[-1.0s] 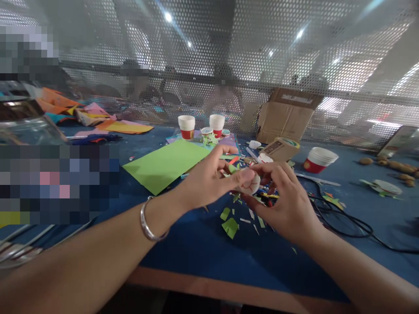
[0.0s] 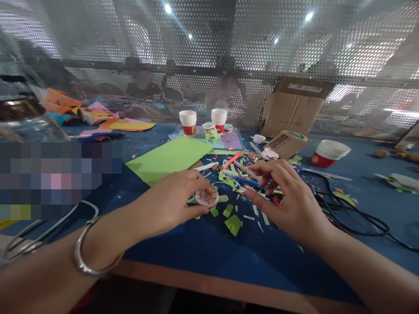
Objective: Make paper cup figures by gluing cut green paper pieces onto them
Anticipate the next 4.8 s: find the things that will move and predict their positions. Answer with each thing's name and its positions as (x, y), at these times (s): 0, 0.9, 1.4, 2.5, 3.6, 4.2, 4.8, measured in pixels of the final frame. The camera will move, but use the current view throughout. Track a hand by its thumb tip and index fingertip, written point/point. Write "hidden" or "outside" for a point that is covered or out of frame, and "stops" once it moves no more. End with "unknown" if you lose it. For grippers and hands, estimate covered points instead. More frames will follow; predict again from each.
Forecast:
paper cup turtle with brown shell pattern: (207, 197) (202, 128) (212, 121) stops
paper cup turtle with teal shell pattern: (228, 128) (228, 128) (228, 128) hidden (222, 185) (218, 187) (226, 181)
left hand: (211, 207)/(211, 196) (208, 137)/(204, 127) (212, 124)/(212, 120) (235, 137)/(235, 130) (208, 201)/(218, 206) (227, 197)/(214, 184) (224, 192)/(229, 170)
right hand: (248, 189)/(248, 172) (252, 187)/(251, 172) (252, 188)/(250, 175) (254, 186)/(250, 174) (257, 184)/(255, 175) (258, 182)/(257, 181) (257, 184)/(254, 183)

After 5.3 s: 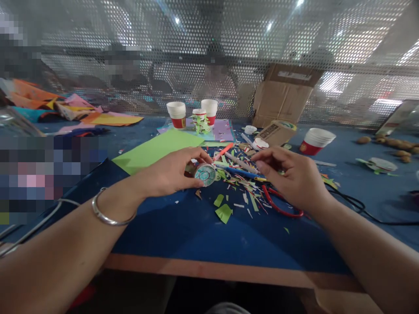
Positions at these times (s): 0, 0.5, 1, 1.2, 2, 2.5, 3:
paper cup turtle with teal shell pattern: (205, 175) (206, 159) (202, 157) (206, 172) (199, 188) (194, 159) (202, 163)
dark blue hot glue gun: (279, 162) (279, 162) (279, 162) (279, 162) (279, 162) (284, 157) (292, 136)
left hand: (205, 182)/(210, 164) (205, 165)/(200, 153) (205, 157)/(203, 139) (207, 173)/(205, 144) (200, 198)/(208, 155) (199, 159)/(195, 126) (203, 171)/(205, 159)
right hand: (258, 164)/(253, 162) (283, 141)/(282, 140) (275, 152)/(275, 154) (267, 156)/(269, 159) (284, 159)/(287, 163) (279, 161)/(287, 166) (295, 137)/(296, 145)

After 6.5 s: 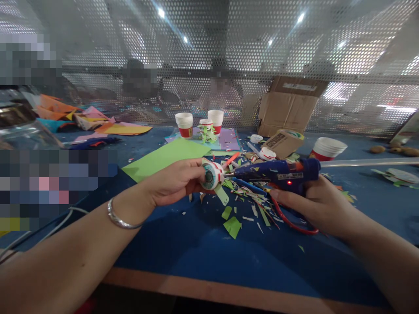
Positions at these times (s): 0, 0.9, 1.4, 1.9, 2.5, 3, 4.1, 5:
paper cup turtle with teal shell pattern: (211, 175) (211, 177) (211, 176) (211, 178) (212, 174) (214, 179) (215, 183) (224, 188)
dark blue hot glue gun: (285, 173) (285, 173) (286, 174) (284, 170) (282, 167) (291, 180) stops
small green paper leg piece: (227, 212) (227, 212) (227, 212) (227, 212) (227, 212) (227, 212) (235, 195) (236, 187)
left hand: (211, 181)/(217, 177) (212, 182)/(217, 179) (212, 182)/(216, 177) (213, 182)/(217, 179) (210, 175)/(218, 171) (210, 179)/(216, 171) (214, 183)/(218, 176) (225, 192)/(227, 180)
right hand: (265, 191)/(259, 185) (268, 189)/(267, 192) (269, 190)/(269, 194) unknown

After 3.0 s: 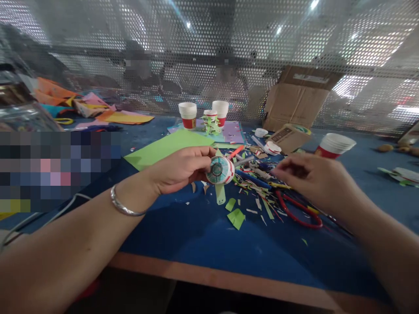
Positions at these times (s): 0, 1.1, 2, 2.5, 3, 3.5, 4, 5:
paper cup turtle with teal shell pattern: (219, 170) (220, 175) (229, 179) (229, 179) (229, 181) (230, 180) (231, 180) (217, 157)
small green paper leg piece: (230, 204) (240, 186) (243, 179) (243, 180) (244, 180) (247, 176) (244, 179) hidden
left hand: (215, 170)/(221, 162) (219, 174)/(223, 167) (229, 183)/(232, 172) (231, 184)/(230, 171) (230, 186)/(229, 171) (233, 187)/(229, 173) (236, 184)/(228, 171) (213, 159)/(216, 153)
right hand: (271, 173)/(278, 177) (244, 185)/(247, 188) (244, 176)/(251, 178) (243, 176)/(249, 180) (243, 177)/(247, 177) (242, 180)/(247, 178) (242, 179)/(247, 180) (243, 214)/(240, 216)

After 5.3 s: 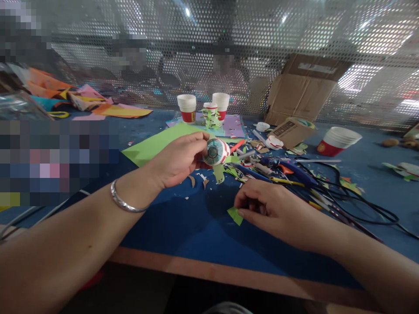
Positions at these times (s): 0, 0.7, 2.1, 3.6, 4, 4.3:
paper cup turtle with teal shell pattern: (216, 152) (217, 162) (227, 187) (228, 179) (229, 177) (228, 169)
left hand: (210, 154)/(214, 146) (217, 159)/(220, 155) (228, 177)/(238, 181) (228, 171)/(235, 162) (229, 171)/(237, 159) (229, 162)/(232, 156)
right hand: (243, 211)/(238, 213) (249, 207)/(252, 209) (239, 193)/(249, 192) (242, 178)/(247, 189) (241, 179)/(245, 190) (244, 175)/(244, 178)

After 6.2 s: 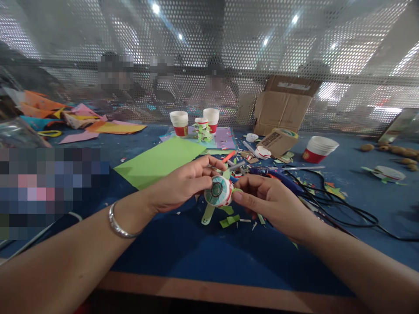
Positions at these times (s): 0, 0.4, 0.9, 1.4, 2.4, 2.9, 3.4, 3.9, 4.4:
paper cup turtle with teal shell pattern: (219, 191) (220, 191) (220, 198) (222, 194) (219, 169) (215, 170) (212, 167) (210, 172) (210, 176)
dark blue hot glue gun: (283, 177) (283, 177) (283, 177) (283, 177) (283, 177) (282, 176) (291, 165) (306, 146) (284, 164)
left hand: (218, 184)/(225, 171) (218, 184)/(225, 170) (223, 190)/(228, 170) (224, 188)/(227, 169) (218, 175)/(218, 171) (213, 175)/(216, 171) (209, 173)/(212, 167) (213, 170)/(209, 167) (214, 176)/(211, 170)
right hand: (229, 193)/(233, 199) (232, 196)/(238, 205) (226, 199)/(234, 203) (229, 193)/(231, 193) (262, 172)/(266, 172) (277, 181)/(284, 179) unknown

